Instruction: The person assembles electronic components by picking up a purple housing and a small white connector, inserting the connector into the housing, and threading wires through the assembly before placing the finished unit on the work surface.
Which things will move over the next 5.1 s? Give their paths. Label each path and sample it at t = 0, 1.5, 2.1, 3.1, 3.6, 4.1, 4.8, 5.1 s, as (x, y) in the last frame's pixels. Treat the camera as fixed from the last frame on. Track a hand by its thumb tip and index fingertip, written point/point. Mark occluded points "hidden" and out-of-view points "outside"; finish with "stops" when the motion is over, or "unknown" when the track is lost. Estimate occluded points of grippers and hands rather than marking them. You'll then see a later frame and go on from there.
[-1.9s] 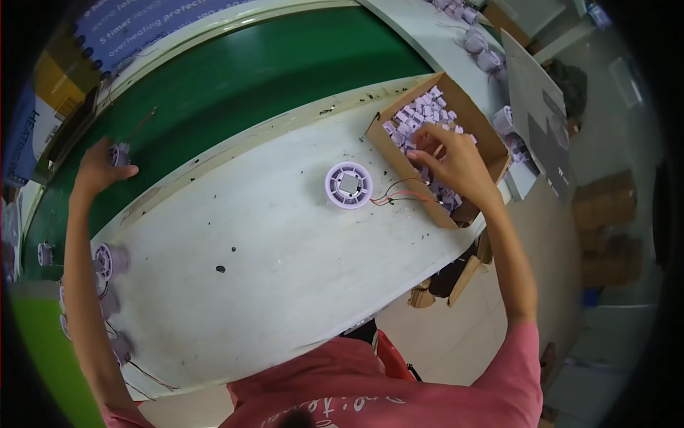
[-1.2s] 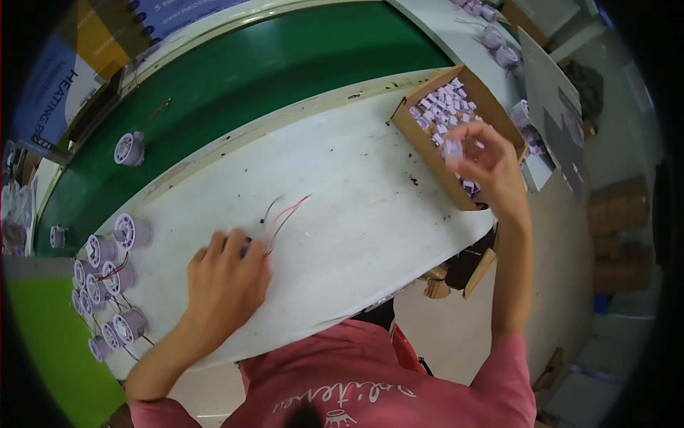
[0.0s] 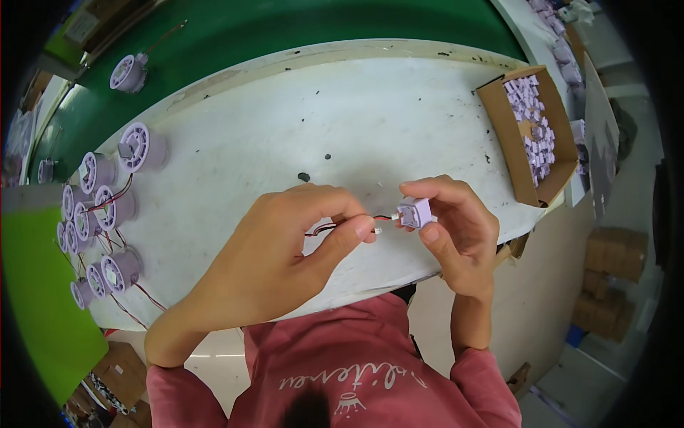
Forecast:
purple round fan housing with wires: hidden (292, 247) hidden (288, 251) (284, 270) (287, 278) (306, 298) (313, 297)
small lilac plastic connector: (415, 213) (397, 227) (390, 236) (353, 230) (318, 258) (332, 259) (360, 285) (363, 291)
left hand: (368, 227)/(360, 231) (360, 242)/(351, 252) (360, 240)/(355, 250) (282, 282)/(297, 221) (295, 307)/(285, 235) (307, 331)/(295, 240) (326, 329)/(322, 240) (331, 335)/(321, 245)
right hand: (413, 232)/(409, 186) (391, 239)/(384, 210) (381, 251)/(375, 213) (366, 240)/(349, 217) (329, 272)/(315, 246) (336, 275)/(330, 248) (349, 280)/(347, 275) (354, 285)/(356, 289)

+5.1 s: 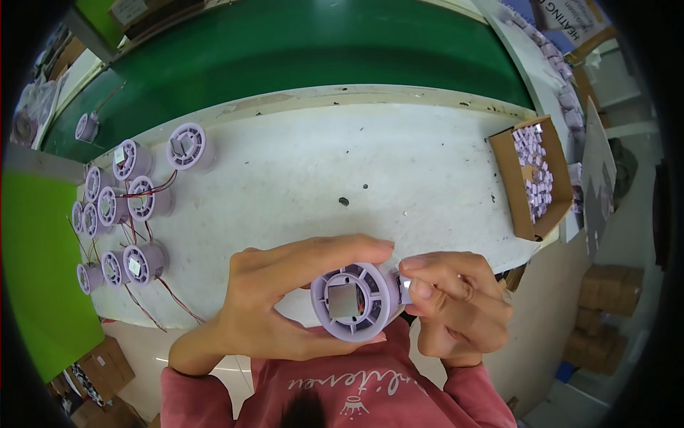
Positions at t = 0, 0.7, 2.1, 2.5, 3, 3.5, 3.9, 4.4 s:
purple round fan housing with wires: (354, 300) (334, 265) hidden (207, 300) (314, 292) (326, 363) (317, 303) (325, 309)
small lilac plastic connector: (406, 290) (383, 251) hidden (249, 260) (341, 296) (345, 383) (325, 324) (309, 267)
left hand: (369, 331)/(378, 251) (362, 315)/(333, 180) (314, 261)/(317, 230) (268, 360)/(171, 222) (260, 261)/(277, 204) (387, 387)/(305, 246) (347, 321)/(313, 211) (240, 247)/(317, 248)
right hand: (397, 287)/(403, 287) (386, 269)/(385, 245) (272, 232)/(269, 230) (309, 305)/(293, 255) (366, 278)/(295, 212) (385, 375)/(329, 289) (358, 293)/(340, 204) outside/(318, 305)

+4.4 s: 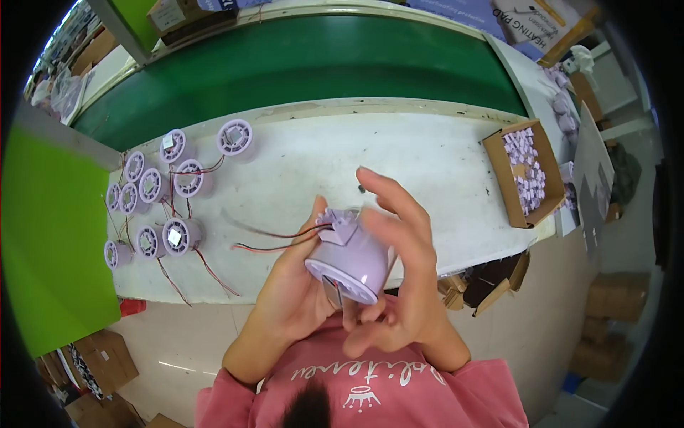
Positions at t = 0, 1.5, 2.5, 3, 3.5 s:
purple round fan housing with wires: (351, 260) (428, 301) (443, 297) stops
small lilac plastic connector: (340, 226) (422, 287) (440, 282) (443, 287) (444, 288)
left hand: (286, 210)/(346, 210) (419, 323)/(422, 280) (440, 308)/(432, 288) (413, 295)/(426, 266) (409, 292)/(425, 269)
right hand: (327, 353)/(360, 208) (449, 291)/(419, 287) (434, 311)/(458, 289) (457, 295)/(456, 288) (454, 303)/(457, 297)

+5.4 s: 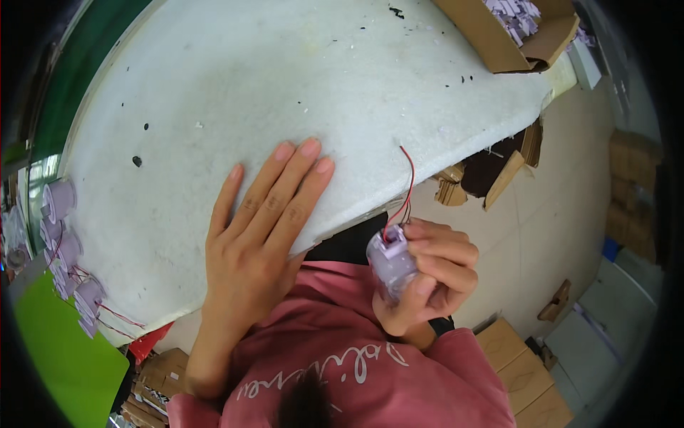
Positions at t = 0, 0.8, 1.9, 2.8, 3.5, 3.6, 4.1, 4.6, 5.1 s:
purple round fan housing with wires: (393, 263) (436, 304) (431, 272) (446, 230) (435, 222) (431, 224) (439, 226) stops
small lilac plastic connector: (393, 240) (435, 265) (410, 241) (449, 204) (439, 192) (434, 194) (435, 202) (431, 207) (424, 204)
left hand: (291, 232)/(318, 163) (393, 356)/(383, 287) (357, 278)/(376, 255) (406, 145)/(420, 118) (416, 130)/(416, 114) (402, 136)/(405, 113) (364, 237)/(381, 137) (370, 245)/(339, 109) (408, 239)/(368, 103)
right hand: (416, 277)/(423, 256) (483, 234)/(470, 240) (417, 298)/(451, 229) (422, 238)/(479, 228) (416, 247)/(472, 223) (399, 238)/(460, 231) (407, 242)/(450, 247) (415, 231)/(449, 246) (398, 228)/(445, 244)

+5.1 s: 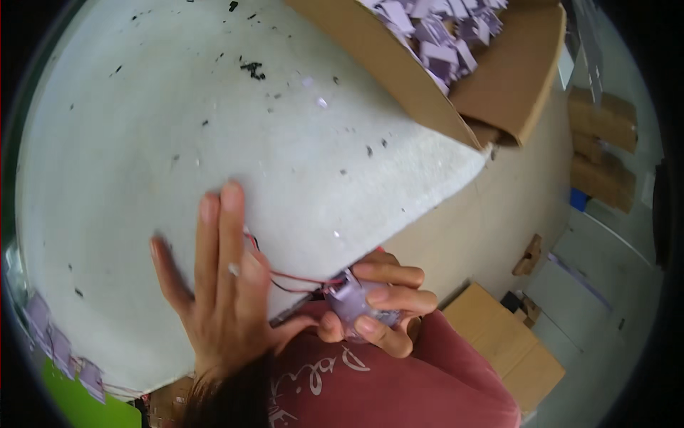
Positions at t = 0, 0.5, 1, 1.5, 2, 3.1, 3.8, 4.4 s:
purple round fan housing with wires: (361, 308) (361, 306) (386, 312) (361, 295) (425, 323) outside outside outside
small lilac plastic connector: (341, 289) (343, 290) (371, 291) (351, 276) (425, 302) outside outside outside
left hand: (334, 310)/(246, 214) (341, 314)/(274, 244) unknown
right hand: (317, 318)/(365, 333) (326, 322)/(365, 331) (342, 327)/(384, 334) (324, 315)/(375, 325) (461, 351)/(469, 300) outside unknown

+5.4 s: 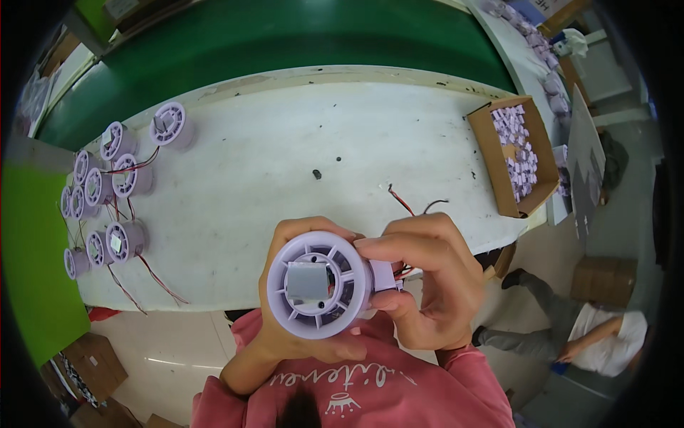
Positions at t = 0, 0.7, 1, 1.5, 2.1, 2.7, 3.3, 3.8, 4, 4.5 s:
purple round fan housing with wires: (320, 285) (304, 248) (290, 252) (279, 248) (279, 245) (283, 258) (286, 285) (290, 340) (287, 315) (304, 332)
small lilac plastic connector: (384, 274) (367, 248) (351, 243) (342, 243) (340, 236) (351, 259) (351, 278) (359, 332) (354, 325) (374, 327)
left hand: (358, 352)/(331, 227) (320, 271)/(316, 206) (316, 292)/(291, 208) (309, 293)/(286, 201) (285, 269)/(294, 205) (289, 292)/(295, 210) (333, 346)/(300, 228) (338, 319)/(321, 277) (337, 299)/(323, 263) (348, 324)/(337, 274)
right hand: (362, 295)/(366, 244) (347, 275)/(361, 230) (347, 261)/(352, 223) (339, 262)/(345, 222) (334, 261)/(343, 226) (335, 269)/(349, 233) (339, 284)/(357, 277) (333, 334)/(366, 341) (332, 321)/(358, 336) (348, 326)/(372, 329)

